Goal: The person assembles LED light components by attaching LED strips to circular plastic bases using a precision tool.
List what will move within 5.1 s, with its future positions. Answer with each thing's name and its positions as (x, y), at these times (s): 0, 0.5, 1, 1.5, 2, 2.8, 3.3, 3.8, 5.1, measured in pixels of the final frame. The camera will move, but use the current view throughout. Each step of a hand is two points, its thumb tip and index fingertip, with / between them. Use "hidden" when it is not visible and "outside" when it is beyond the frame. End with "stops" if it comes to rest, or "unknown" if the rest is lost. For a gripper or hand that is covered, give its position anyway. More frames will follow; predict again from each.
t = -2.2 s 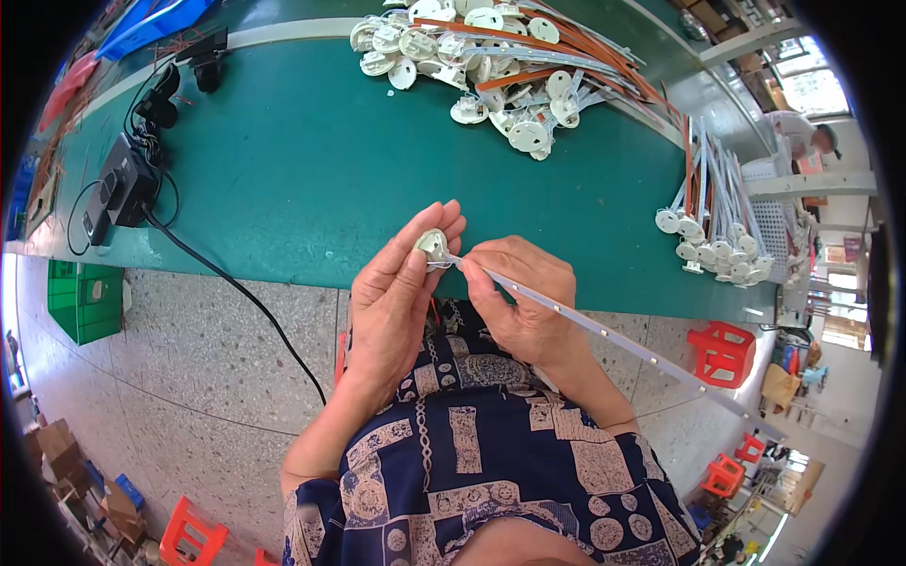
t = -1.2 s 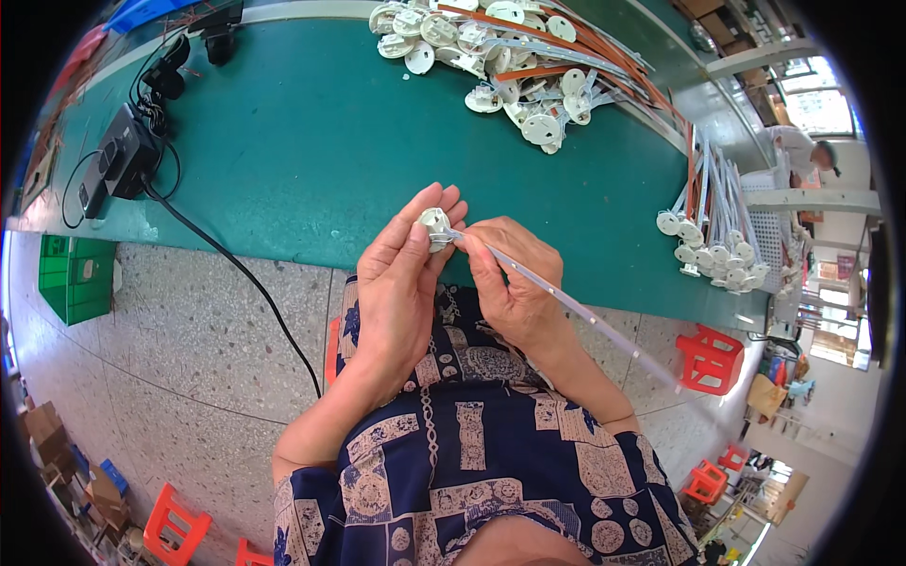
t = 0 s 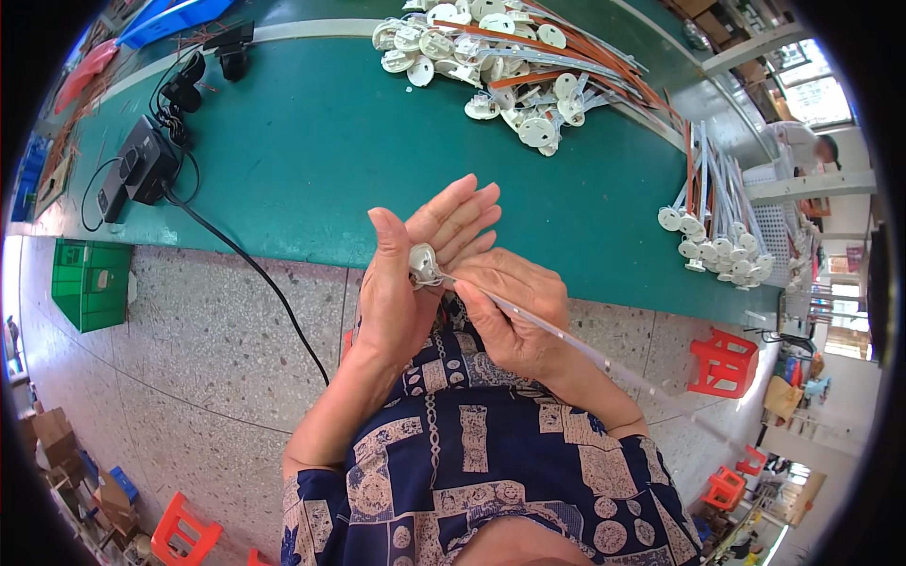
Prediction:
LED strip with round white base: (563, 335) (593, 163) (799, 227) (769, 219) hidden hidden hidden hidden hidden
LED strip with round white base: hidden hidden hidden hidden hidden (572, 74) (478, 123) (498, 210) (589, 253)
left hand: (363, 208)/(471, 184) (406, 196)/(474, 194) (456, 213)/(490, 201) (457, 211)/(482, 197) (453, 208)/(475, 194) (485, 233)/(501, 214) (403, 193)/(439, 166) (385, 253)/(410, 246) (402, 231)/(456, 226)
right hand: (460, 288)/(454, 280) (487, 237)/(487, 239) (753, 274)/(747, 263) (773, 248)/(768, 250) (769, 210)/(771, 204) (518, 52)/(515, 52) (470, 173)/(469, 150) (479, 228)/(453, 238) (488, 263)/(474, 249)

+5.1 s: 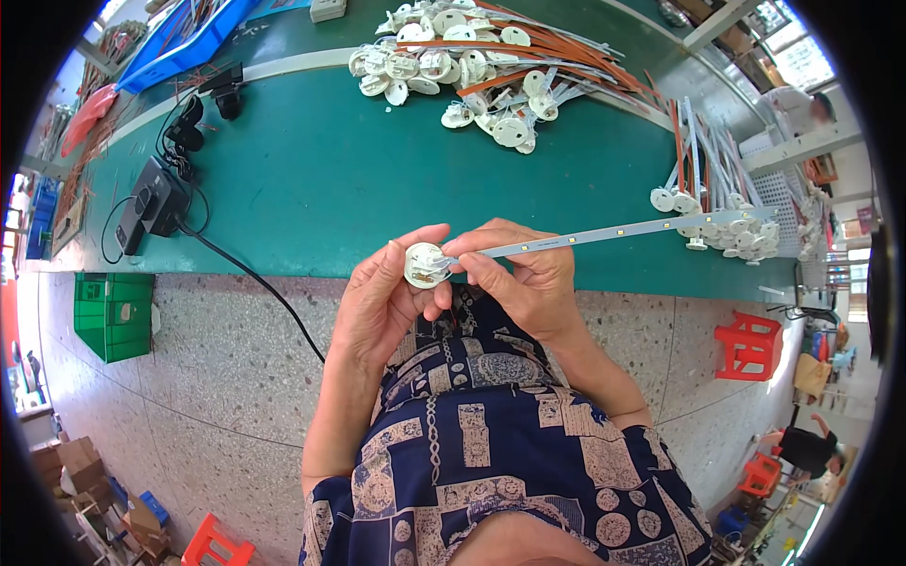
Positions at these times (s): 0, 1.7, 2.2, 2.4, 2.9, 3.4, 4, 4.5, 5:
LED strip with round white base: (566, 241) (545, 305) (529, 226) (558, 211) (779, 168) (758, 181) hidden hidden hidden
LED strip with round white base: hidden hidden hidden hidden hidden hidden (543, 65) (478, 112) (489, 153)
left hand: (386, 240)/(440, 231) (373, 236)/(428, 220) (350, 227)/(413, 221) (378, 219)/(433, 212) (441, 223)/(459, 209) (438, 224)/(458, 211) (448, 224)/(467, 209) (404, 204)/(439, 179) (399, 237)/(427, 214)
right hand: (465, 260)/(451, 248) (435, 266)/(434, 260) (417, 246)/(407, 241) (452, 230)/(445, 227) (766, 236)/(767, 234) (763, 194)/(764, 188) (534, 62)/(526, 63) (483, 131)/(472, 118) (495, 226)/(490, 208)

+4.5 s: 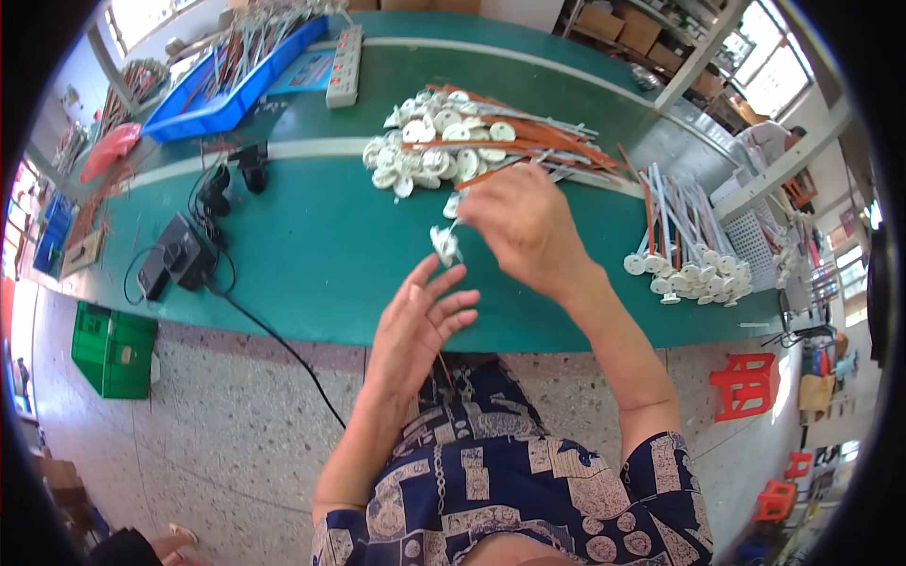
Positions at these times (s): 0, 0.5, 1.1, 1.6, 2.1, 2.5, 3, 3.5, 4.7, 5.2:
LED strip with round white base: (474, 209) (484, 240) (511, 263) (556, 308) (561, 327) (561, 329) (551, 360) (544, 352) (517, 355) (541, 320)
left hand: (417, 283)/(443, 262) (412, 310)/(433, 292) (418, 334)/(438, 306) (426, 330)/(438, 293) (427, 336)/(441, 297) (429, 343)/(444, 300) (434, 336)/(440, 292) (423, 325)/(430, 286) (414, 325)/(419, 285) (403, 316)/(416, 285)
right hand: (478, 224)/(470, 214) (489, 301)/(485, 286) (476, 291)/(459, 301) (476, 315)/(466, 308) (475, 329)/(469, 320) (481, 331)/(472, 323) (469, 341)/(464, 328) (454, 328)/(453, 320) (442, 322)/(440, 315) (436, 310)/(432, 308)

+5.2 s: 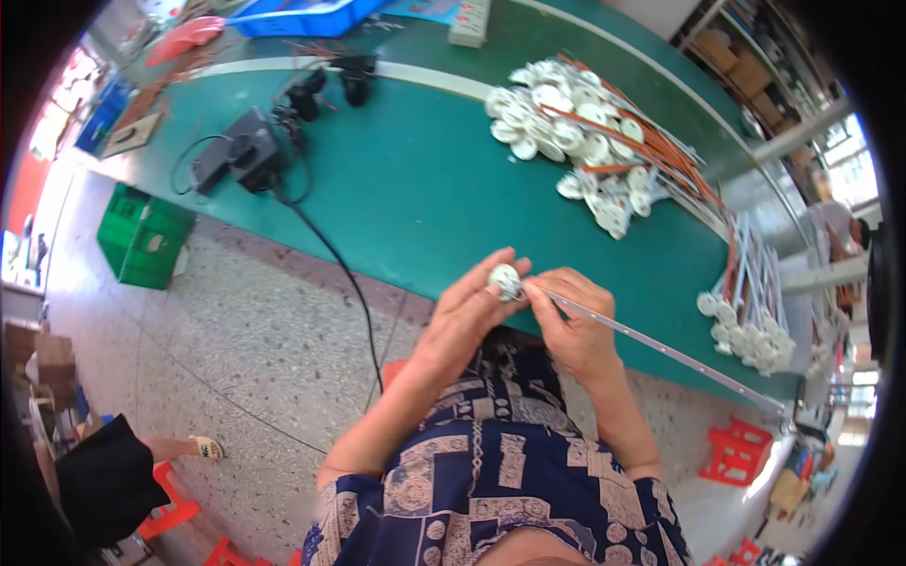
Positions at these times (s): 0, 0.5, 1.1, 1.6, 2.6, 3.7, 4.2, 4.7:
LED strip with round white base: (630, 333) (614, 298) (626, 277) (700, 249) (785, 294) hidden hidden hidden
orange-backed LED strip with round white base: hidden hidden hidden hidden hidden (618, 143) (584, 247) (585, 280)
left hand: (494, 285)/(510, 254) (457, 223)/(520, 216) (464, 227)/(519, 223) (584, 283)/(592, 262) (551, 284)/(562, 264) (554, 279)/(568, 257) (484, 247)/(515, 233) (507, 310)/(516, 285)
right hand: (531, 289)/(527, 285) (508, 284)/(502, 281) (520, 279)/(512, 276) (629, 267)/(620, 265) (778, 319)/(784, 311) (583, 136)/(584, 129) (566, 262)/(571, 243) (570, 282)/(539, 288)

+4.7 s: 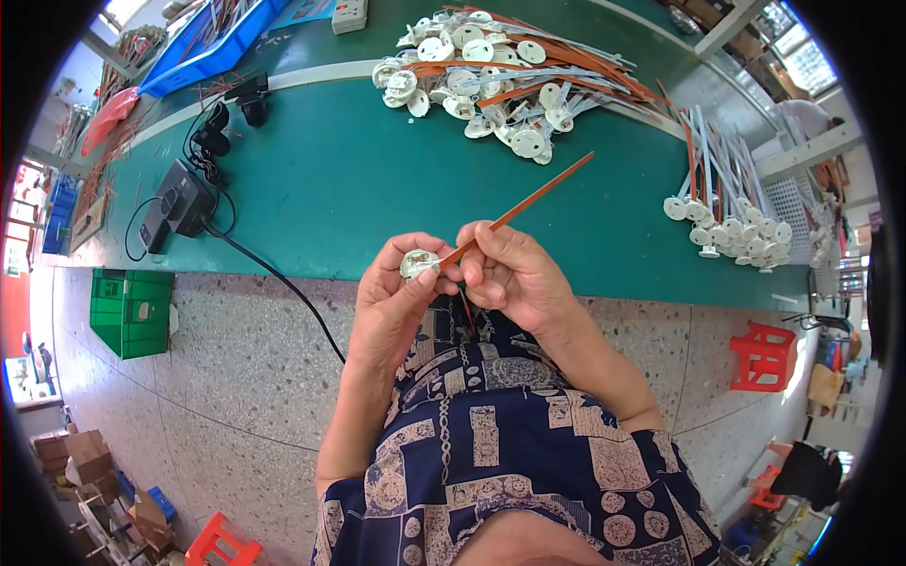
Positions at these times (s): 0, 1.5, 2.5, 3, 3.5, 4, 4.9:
orange-backed LED strip with round white base: (507, 216) (608, 253) (606, 277) (609, 284) (592, 295) (587, 322) (525, 299)
left hand: (428, 270)/(435, 242) (431, 268)/(448, 225) (433, 266)/(452, 227) (430, 266)/(456, 229) (434, 274)/(455, 229) (435, 265)/(454, 225) (420, 251)/(434, 218)
right hand: (490, 223)/(459, 239) (500, 266)/(480, 269) (495, 263)/(477, 264) (499, 272)/(480, 270) (499, 284)/(484, 276) (486, 288)/(481, 273) (455, 265)/(453, 260)

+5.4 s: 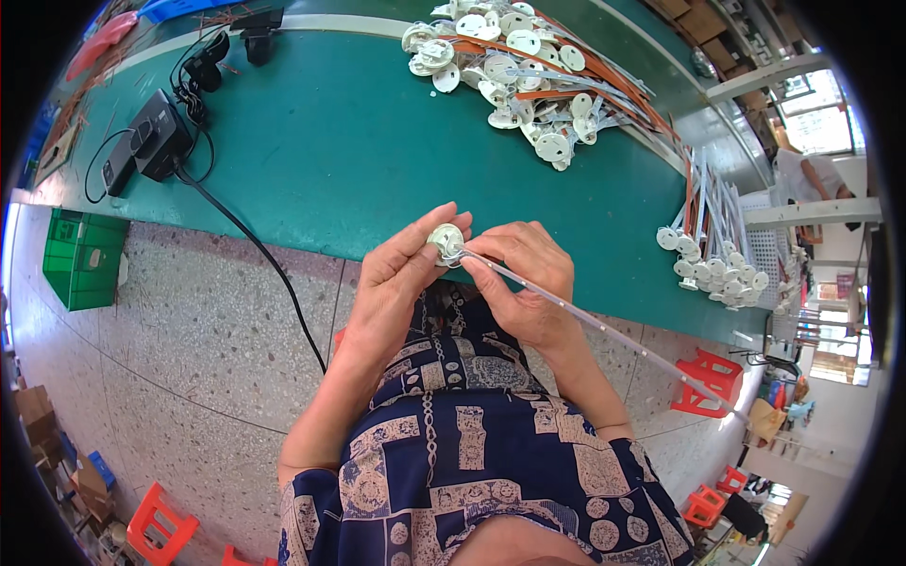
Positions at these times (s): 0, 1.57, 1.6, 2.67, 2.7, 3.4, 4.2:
orange-backed LED strip with round white base: (578, 313) (629, 207) (622, 201) (770, 255) (768, 257) hidden hidden
left hand: (435, 245)/(451, 208) (404, 188)/(467, 181) (408, 188)/(469, 181) (451, 192)/(482, 184) (452, 191)/(479, 185) (456, 192)/(476, 186) (463, 194)/(474, 175)
right hand: (470, 260)/(474, 250) (470, 253)/(471, 240) (471, 253)/(472, 241) (766, 296)/(764, 292) (765, 295)/(764, 290) (778, 252)/(774, 243) (519, 94)/(516, 86)

